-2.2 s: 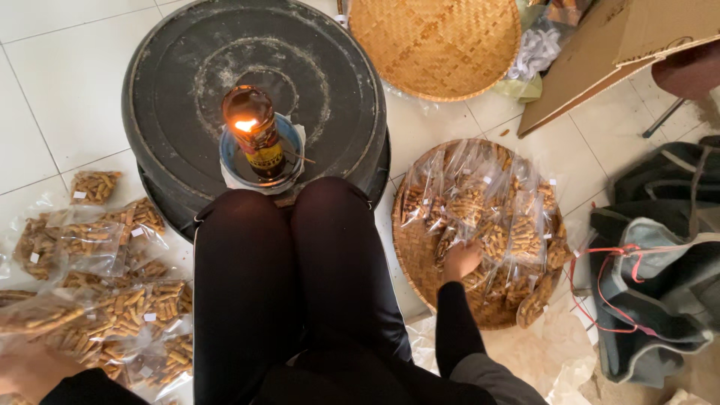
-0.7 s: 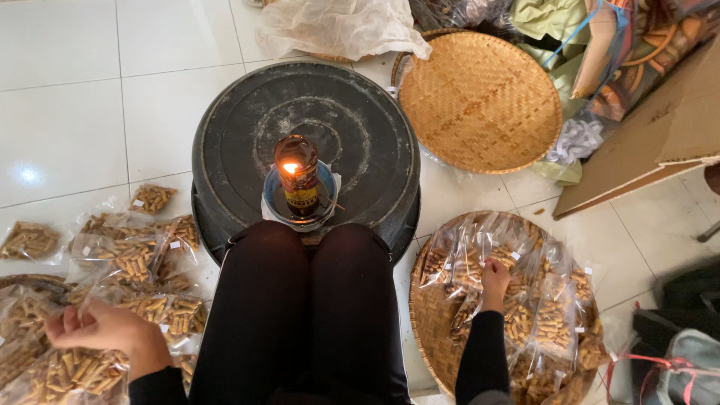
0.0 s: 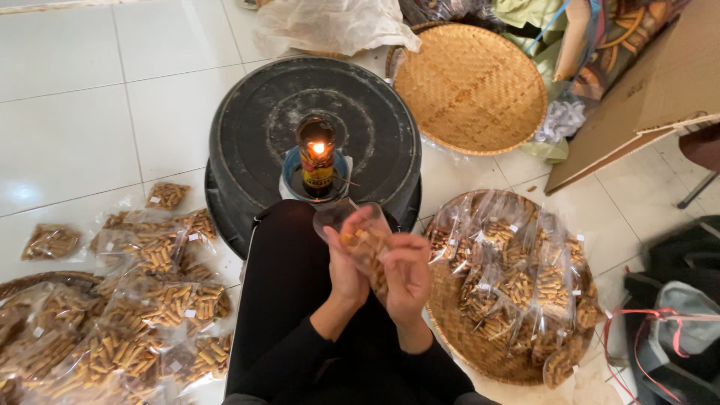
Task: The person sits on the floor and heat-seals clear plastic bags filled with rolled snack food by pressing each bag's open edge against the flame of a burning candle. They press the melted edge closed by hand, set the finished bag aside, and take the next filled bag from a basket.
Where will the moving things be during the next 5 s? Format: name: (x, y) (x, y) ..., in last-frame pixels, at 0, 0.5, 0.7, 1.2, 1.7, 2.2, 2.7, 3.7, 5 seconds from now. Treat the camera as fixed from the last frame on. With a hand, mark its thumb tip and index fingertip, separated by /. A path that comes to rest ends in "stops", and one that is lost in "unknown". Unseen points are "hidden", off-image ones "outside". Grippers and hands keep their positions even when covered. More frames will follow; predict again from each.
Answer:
clear bag of rolled snacks: (366, 247) (377, 243) (369, 245) (362, 269) (356, 250) (349, 252) (346, 253) (346, 273) (334, 308)
left hand: (328, 229)/(368, 211) (341, 243)/(340, 210) (342, 232)/(325, 206) (366, 223)/(349, 223) (337, 214)/(342, 215) (327, 229)/(324, 214) (332, 226)/(322, 220) (340, 230)/(339, 228) (332, 291)/(323, 289)
right hand: (395, 258)/(394, 249) (401, 234)/(353, 208) (383, 224)/(335, 212) (367, 223)/(350, 221) (393, 212)/(394, 214) (388, 224)/(382, 210) (378, 220)/(378, 213) (350, 231)/(348, 225) (335, 290)/(334, 287)

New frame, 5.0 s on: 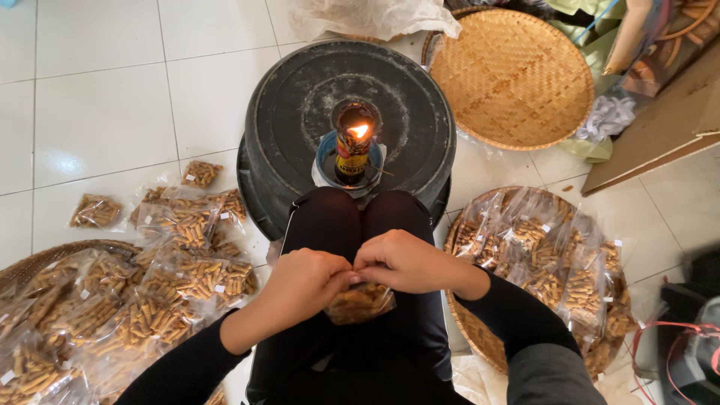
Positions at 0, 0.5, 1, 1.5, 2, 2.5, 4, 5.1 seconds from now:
clear bag of rolled snacks: (360, 297) (366, 289) (361, 281) (369, 283) (362, 250) (329, 244) (348, 214) (355, 209)
left hand: (359, 280)/(350, 277) (364, 264)/(361, 264) (344, 247)/(342, 247) (355, 247)/(353, 232) (350, 208)/(352, 209) (326, 185)/(325, 187) (333, 156)/(332, 162) (334, 153)/(330, 155)
right hand: (363, 279)/(361, 276) (371, 266)/(371, 264) (380, 241)/(383, 242) (383, 241)/(384, 240) (381, 199)/(368, 200) (345, 182)/(341, 181) (366, 159)/(361, 161) (377, 152)/(374, 154)

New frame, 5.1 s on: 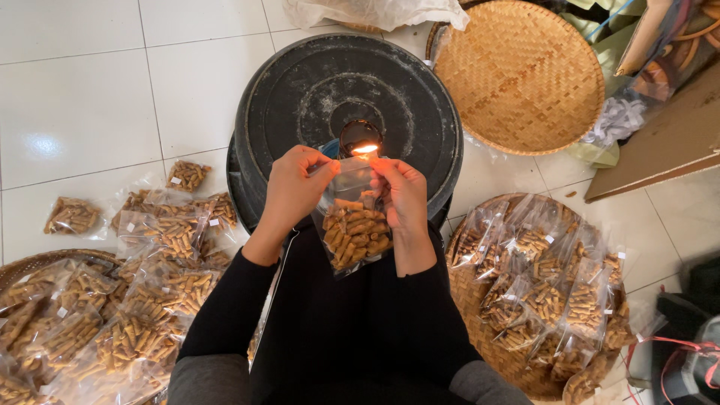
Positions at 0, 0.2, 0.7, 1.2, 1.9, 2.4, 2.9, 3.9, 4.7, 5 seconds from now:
clear bag of rolled snacks: (356, 223) (357, 221) (359, 218) (356, 220) (355, 220) (360, 216) (366, 215) (379, 211) (384, 208) (386, 208)
left hand: (335, 165)/(330, 166) (335, 165)/(330, 166) (332, 164)/(326, 166) (322, 172)/(316, 175) (318, 170)/(312, 176) (325, 167)/(318, 171) (332, 167)/(328, 172) (338, 166)/(346, 167) (342, 165)/(351, 167) (345, 164)/(351, 165)
right hand: (379, 161)/(377, 163) (382, 160)/(379, 161) (388, 158)/(385, 159) (380, 161)/(377, 161) (378, 159)/(376, 159) (387, 156)/(385, 158) (396, 155)/(393, 159) (411, 153)/(408, 155) (419, 152)/(417, 155) (421, 152)/(419, 154)

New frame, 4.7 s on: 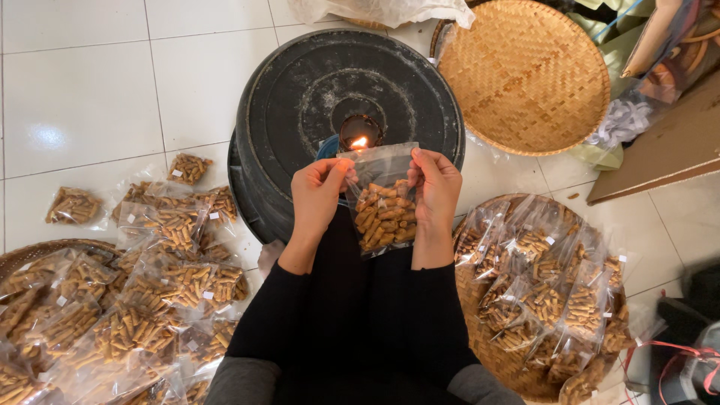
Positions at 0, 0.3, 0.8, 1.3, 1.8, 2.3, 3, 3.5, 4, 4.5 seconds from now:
clear bag of rolled snacks: (384, 206) (386, 205) (392, 205) (399, 205) (403, 205) (399, 206) (394, 203) (387, 203) (378, 202) (370, 204)
left hand: (343, 161)/(352, 163) (345, 160)/(352, 162) (352, 161)/(357, 162) (362, 161)/(366, 163) (367, 159)/(373, 165) (362, 160)/(369, 166) (356, 159)/(362, 162) (345, 162)/(351, 162) (333, 162)/(340, 164) (322, 169)/(328, 170)
right hand: (420, 150)/(418, 153) (422, 150)/(421, 152) (429, 151)/(426, 152) (436, 153)/(435, 154) (442, 154)/(441, 155) (438, 153)/(437, 154) (433, 149)/(432, 151) (423, 148)/(421, 149) (412, 145)/(410, 146) (398, 143)/(396, 147)

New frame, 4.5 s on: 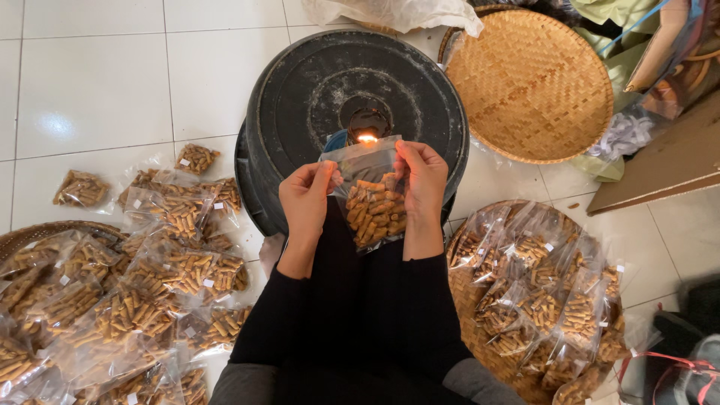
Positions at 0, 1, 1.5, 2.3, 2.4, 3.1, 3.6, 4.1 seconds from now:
clear bag of rolled snacks: (372, 201) (348, 226) (351, 256) (360, 262) (360, 267) (350, 268) (334, 258) (97, 277)
left hand: (327, 164)/(333, 165) (298, 188)/(305, 186) (312, 216)/(320, 214) (364, 228)/(364, 215) (362, 228)/(365, 221) (334, 225)/(344, 200) (296, 223)/(311, 211) (62, 279)/(64, 261)
right hand: (403, 143)/(401, 146) (376, 164)/(374, 166) (407, 219)/(400, 200) (392, 223)/(388, 206) (382, 230)/(381, 210) (397, 220)/(383, 194) (420, 218)/(389, 208) (516, 308)/(521, 313)

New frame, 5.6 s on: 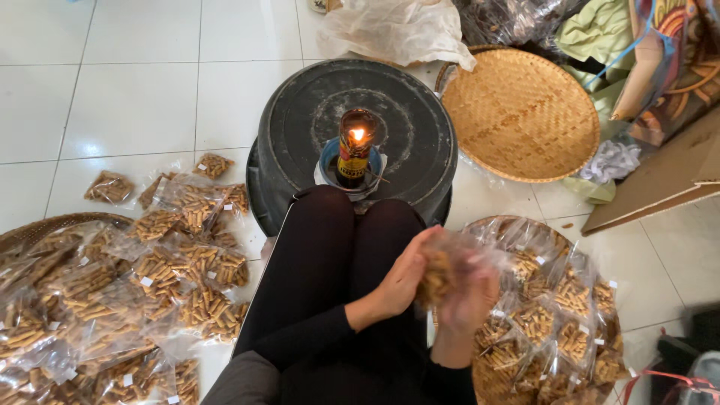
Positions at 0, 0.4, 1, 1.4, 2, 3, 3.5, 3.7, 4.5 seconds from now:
clear bag of rolled snacks with white label: (444, 273) (395, 274) (374, 271) (373, 262) (362, 256) (352, 239) (351, 258) (350, 262) (351, 268)
left hand: (418, 253)/(434, 225) (369, 255)/(383, 221) (379, 249)/(364, 223) (363, 239)/(347, 235) (338, 226)/(341, 213) (337, 204)/(332, 196) (351, 215)/(349, 212) (356, 217)/(350, 219) (354, 221)/(348, 222)
right hand: (488, 272)/(476, 256) (449, 270)/(411, 216) (416, 236)/(355, 223) (399, 238)/(396, 228) (407, 231)/(406, 224) (384, 209)/(387, 207) (375, 217)/(381, 217) (372, 224)/(374, 217) (360, 222)/(363, 222)

